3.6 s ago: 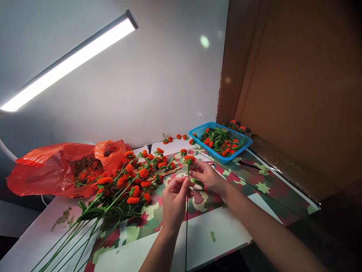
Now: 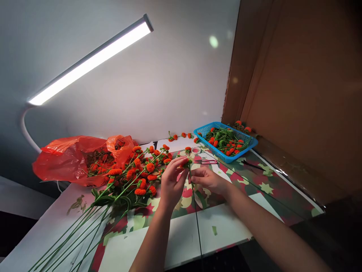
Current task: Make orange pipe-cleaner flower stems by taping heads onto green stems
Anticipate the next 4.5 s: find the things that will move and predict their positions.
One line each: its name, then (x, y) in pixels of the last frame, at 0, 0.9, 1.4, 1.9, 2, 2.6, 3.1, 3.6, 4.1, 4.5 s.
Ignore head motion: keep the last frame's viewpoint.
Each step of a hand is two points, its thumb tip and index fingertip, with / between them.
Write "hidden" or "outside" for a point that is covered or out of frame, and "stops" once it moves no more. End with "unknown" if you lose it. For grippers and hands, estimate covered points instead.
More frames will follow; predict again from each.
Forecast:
long green stem with orange flower: (193, 196) (189, 194) (187, 191) (188, 192) (188, 192) (193, 191) (194, 191) (194, 194) stops
roll of green floral tape: (198, 192) (200, 187) (198, 184) (197, 182) (199, 183) (199, 183) (200, 183) (201, 193) stops
left hand: (187, 170)/(187, 160) (192, 175)/(194, 180) (195, 175)/(195, 180) (192, 174)/(193, 177) (192, 174)/(192, 178) (194, 174)/(196, 179) (193, 175)/(194, 178) (184, 168)/(183, 163) (188, 168)/(191, 160) (183, 171)/(185, 168)
right hand: (191, 178)/(189, 184) (192, 173)/(191, 177) (192, 170)/(194, 175) (191, 168)/(192, 171) (191, 167)/(192, 170) (191, 169)/(195, 173) (192, 171)/(191, 177) (189, 175)/(193, 182) (188, 178)/(189, 183) (185, 179)/(186, 183)

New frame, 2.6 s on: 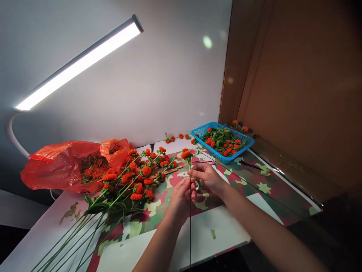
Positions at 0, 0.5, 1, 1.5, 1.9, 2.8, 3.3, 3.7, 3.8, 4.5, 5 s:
long green stem with orange flower: (190, 194) (191, 195) (191, 198) (190, 199) (189, 199) (187, 200) (188, 200) (189, 200) stops
roll of green floral tape: (196, 186) (197, 186) (198, 196) stops
left hand: (190, 178)/(193, 182) (189, 178)/(191, 181) (180, 171)/(179, 166) (184, 171)/(187, 163) (179, 174)/(181, 171) (178, 174)/(180, 175) (175, 175)/(178, 162) (175, 176)/(174, 167) (175, 176)/(174, 167) (191, 190)/(192, 191) (178, 177)/(178, 170)
right hand: (188, 172)/(191, 176) (188, 174)/(188, 180) (185, 178)/(190, 186) (184, 181)/(186, 186) (181, 182)/(183, 186) (180, 185)/(181, 191) (181, 185)/(183, 191) (184, 184)/(183, 191) (183, 184)/(184, 191) (184, 182)/(188, 187) (185, 186)/(186, 192)

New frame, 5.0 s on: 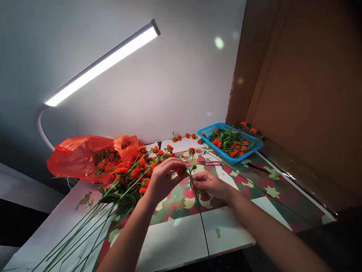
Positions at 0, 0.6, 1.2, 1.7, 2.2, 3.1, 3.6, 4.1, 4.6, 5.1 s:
long green stem with orange flower: (197, 199) (198, 199) (196, 198) (193, 199) (193, 199) (192, 198) (206, 197) (206, 193) (199, 197) (199, 196)
roll of green floral tape: (205, 196) (205, 197) (204, 196) (201, 192) (198, 191) (201, 198) (207, 188) (208, 187) stops
orange pipe-cleaner flower head: (192, 151) (192, 151) (192, 151) (192, 151) (192, 151) (192, 151) (193, 152) (188, 151) (192, 161) (187, 168)
left hand: (186, 174)/(187, 167) (183, 177)/(182, 168) (186, 181)/(181, 172) (193, 189)/(195, 191) (194, 191)/(196, 194) (194, 193)/(195, 194) (192, 163)/(192, 163) (194, 161)/(196, 167) (199, 176)/(199, 177) (197, 177)/(195, 178)
right hand: (193, 183)/(193, 189) (192, 184)/(194, 190) (192, 183)/(193, 188) (191, 184)/(193, 191) (191, 184)/(189, 188) (192, 187)/(192, 194) (203, 176)/(204, 178) (203, 169)/(205, 173) (199, 172)/(200, 176) (199, 169)/(203, 173)

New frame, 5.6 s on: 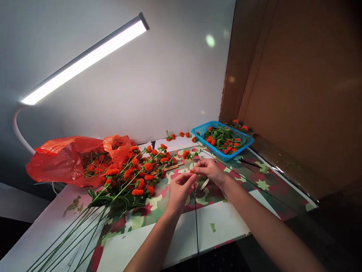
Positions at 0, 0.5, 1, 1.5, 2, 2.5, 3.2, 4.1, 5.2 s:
long green stem with orange flower: (195, 194) (194, 194) (195, 194) (190, 195) (189, 196) (189, 196) (189, 195) (187, 196) (190, 193)
roll of green floral tape: (204, 184) (200, 188) stops
orange pipe-cleaner flower head: (193, 172) (188, 169) (184, 158) (185, 159) (182, 159) (183, 159) (174, 159) (183, 158) (195, 154)
left hand: (196, 176)/(196, 176) (195, 177)/(196, 179) (188, 173)/(181, 166) (191, 174)/(190, 170) (190, 174)/(188, 169) (185, 173)/(182, 168) (184, 172)/(180, 170) (191, 176)/(188, 170) (193, 176)/(194, 178)
right hand: (191, 169)/(195, 173) (192, 171)/(192, 175) (190, 168)/(193, 172) (188, 168)/(189, 172) (186, 170)/(186, 174) (185, 171)/(187, 173) (185, 169)/(188, 172) (186, 169)/(185, 173) (188, 172)/(193, 174)

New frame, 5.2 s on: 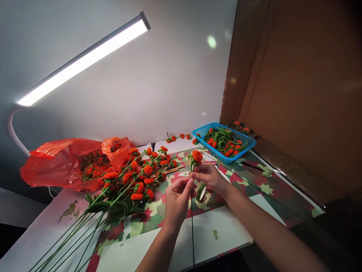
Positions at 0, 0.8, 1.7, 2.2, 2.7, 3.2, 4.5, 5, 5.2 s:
orange pipe-cleaner flower head: (197, 157) (191, 161) (181, 164) (184, 173) (184, 173) (184, 162) (192, 154) (198, 164) (198, 163)
left hand: (195, 180)/(196, 182) (194, 179)/(193, 185) (188, 174)/(185, 175) (189, 179)/(186, 181) (188, 178)/(186, 184) (194, 183)/(191, 186) (189, 181)/(191, 186) (194, 182)/(195, 190) (191, 182)/(193, 191)
right hand: (190, 176)/(194, 178) (189, 176)/(194, 179) (188, 180)/(189, 185) (189, 184)/(190, 188) (189, 187)/(194, 190) (188, 176)/(191, 180) (189, 177)/(189, 185) stops

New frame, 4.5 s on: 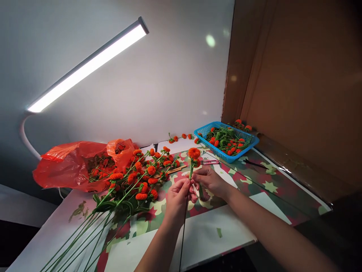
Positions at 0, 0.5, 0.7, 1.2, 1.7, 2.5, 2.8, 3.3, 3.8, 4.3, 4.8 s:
long green stem with orange flower: (188, 198) (189, 197) (189, 198) (190, 199) (189, 196) (189, 194) (193, 188) (209, 181) (219, 172) (215, 172) (217, 169)
roll of green floral tape: (200, 191) (204, 192) (204, 190) (204, 191) (201, 192) (202, 192) (204, 188) (219, 185) (226, 180) (223, 181) (226, 181)
orange pipe-cleaner flower head: (194, 153) (200, 163) (200, 162) (208, 154) (202, 150) (198, 155) (198, 152) (197, 162) (207, 159) (204, 159) (207, 156)
left hand: (192, 180)/(194, 185) (196, 181)/(197, 189) (193, 181)/(196, 189) (197, 182)/(197, 187) (193, 182)/(194, 187) (192, 180)/(193, 185) (196, 180)/(197, 184) (205, 181)/(208, 191) (230, 142)/(231, 144) (233, 143)/(232, 143) (236, 138)/(238, 138)
right hand: (192, 176)/(192, 184) (190, 176)/(194, 182) (192, 176)/(194, 184) (192, 175)/(196, 181) (195, 175)/(188, 178) (192, 177)/(189, 182) (192, 175)/(193, 180) (209, 173)/(213, 181) (221, 173)/(214, 180) (217, 174)/(210, 179) (221, 171)/(215, 177)

